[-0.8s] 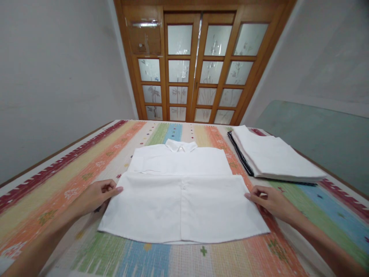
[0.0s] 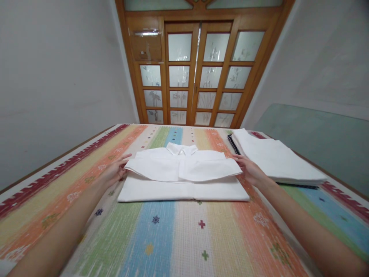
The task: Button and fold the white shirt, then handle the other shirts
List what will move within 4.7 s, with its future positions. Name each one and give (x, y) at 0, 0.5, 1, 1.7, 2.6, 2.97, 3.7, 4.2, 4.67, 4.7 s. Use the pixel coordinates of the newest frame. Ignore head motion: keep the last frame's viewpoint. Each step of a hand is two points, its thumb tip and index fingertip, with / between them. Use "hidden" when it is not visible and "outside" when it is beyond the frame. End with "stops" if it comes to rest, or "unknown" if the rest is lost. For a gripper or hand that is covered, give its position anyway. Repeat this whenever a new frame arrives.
left hand: (130, 161)/(133, 156) (140, 153)/(137, 158) (142, 158)/(135, 163) (129, 191)/(123, 194) (125, 203)/(114, 210) (131, 175)/(128, 172) (138, 158)/(136, 158) (137, 155)/(137, 158) (140, 157)/(138, 156) (140, 157)/(137, 156)
right hand: (235, 160)/(232, 157) (224, 156)/(225, 156) (223, 159)/(226, 165) (241, 191)/(256, 194) (243, 200)/(257, 207) (229, 174)/(232, 171) (223, 158)/(222, 154) stops

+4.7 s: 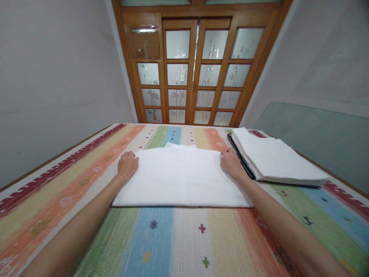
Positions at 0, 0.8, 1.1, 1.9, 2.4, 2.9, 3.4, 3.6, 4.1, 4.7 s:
left hand: (137, 158)/(134, 157) (164, 179)/(162, 167) (150, 174)/(144, 165) (182, 165)/(181, 157) (160, 155)/(156, 150) (165, 158)/(164, 153) (176, 154)/(175, 149) (177, 154)/(177, 148) (177, 154)/(176, 149) (177, 150)/(178, 148)
right hand: (225, 157)/(221, 154) (193, 198)/(191, 177) (212, 182)/(219, 171) (187, 161)/(188, 154) (209, 156)/(212, 150) (207, 157)/(212, 151) (206, 158)/(211, 151) (200, 156)/(203, 149) (183, 152)/(186, 147) (186, 151)/(189, 148)

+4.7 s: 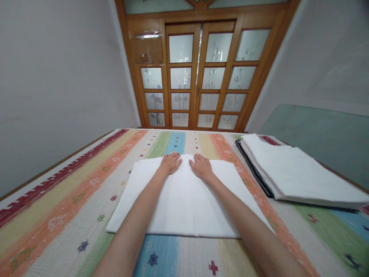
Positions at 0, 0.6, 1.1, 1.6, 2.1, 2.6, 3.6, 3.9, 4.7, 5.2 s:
white collared shirt: (186, 196) (187, 194) (187, 193) (190, 199) (188, 195) (187, 196) (205, 209) (203, 208) (204, 212) (197, 213)
left hand: (181, 159)/(181, 156) (170, 161)/(167, 153) (144, 167)/(143, 159) (193, 207)/(189, 191) (213, 227)/(199, 193) (212, 242)/(200, 194) (176, 202)/(167, 187) (170, 196)/(165, 183) (165, 178)/(165, 173) (165, 178)/(163, 169)
right hand: (190, 160)/(194, 156) (198, 164)/(200, 156) (226, 171)/(223, 164) unknown

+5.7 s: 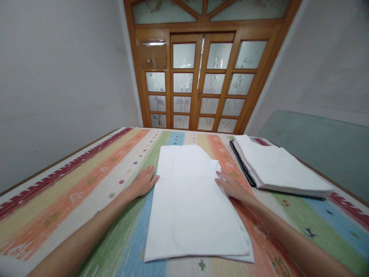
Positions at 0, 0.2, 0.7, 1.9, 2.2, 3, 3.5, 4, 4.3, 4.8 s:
white collared shirt: (191, 199) (193, 199) (191, 198) (186, 194) (183, 195) (188, 197) stops
left hand: (159, 177)/(156, 169) (162, 176)/(162, 168) (164, 172)/(160, 162) (159, 163)/(157, 158) (156, 160)/(153, 158) (159, 167)/(156, 170) (162, 173)/(159, 167) (157, 184)/(156, 184) (165, 190)/(166, 190) (166, 200)/(167, 195)
right hand: (217, 179)/(215, 172) (220, 172)/(220, 166) (217, 171)/(217, 161) (221, 164)/(221, 162) (227, 166)/(225, 165) (217, 169)/(216, 171) (211, 179)/(207, 174) (233, 188)/(231, 194) (232, 187)/(231, 192) (215, 205)/(210, 190)

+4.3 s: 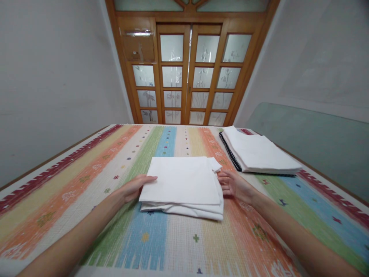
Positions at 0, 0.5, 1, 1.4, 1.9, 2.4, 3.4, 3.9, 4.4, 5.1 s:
white collared shirt: (182, 185) (182, 185) (183, 186) (183, 187) (184, 188) (183, 189) (193, 195) (193, 197) (187, 188) (187, 187)
left hand: (159, 180)/(161, 180) (161, 189)/(162, 185) (155, 184)/(156, 187) (150, 188)/(145, 180) (176, 172)/(174, 166) (173, 170)/(171, 161) (198, 212)/(207, 195) (200, 186)/(201, 175) (187, 173)/(184, 163) (185, 166)/(185, 159)
right hand: (220, 172)/(219, 176) (206, 188)/(201, 177) (209, 193)/(205, 180) (216, 202)/(216, 187) (190, 187)/(188, 172) (185, 197)/(181, 180) (196, 173)/(195, 160) (198, 182)/(192, 173) (196, 186)/(188, 178) (179, 198)/(179, 179)

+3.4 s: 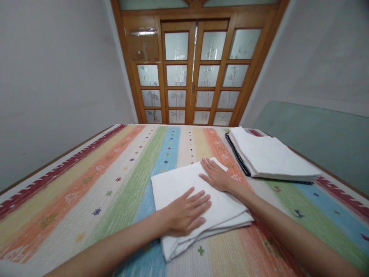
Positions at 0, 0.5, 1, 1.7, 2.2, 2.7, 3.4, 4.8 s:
white collared shirt: (197, 201) (197, 203) (191, 193) (191, 192) (187, 189) (184, 184) (186, 205) (190, 210)
left hand: (203, 221)/(214, 203) (205, 192)/(206, 180) (191, 177)/(189, 166) (189, 169)/(189, 161) (183, 162)/(186, 156) (165, 169)/(160, 157) (165, 174)/(163, 175) (168, 205)/(169, 189)
right hand: (200, 177)/(200, 163) (203, 188)/(197, 177) (201, 191)/(192, 182) (183, 204)/(183, 183) (203, 223)/(192, 205) (211, 188)/(205, 180) (202, 183)/(203, 179) (220, 218)/(205, 195)

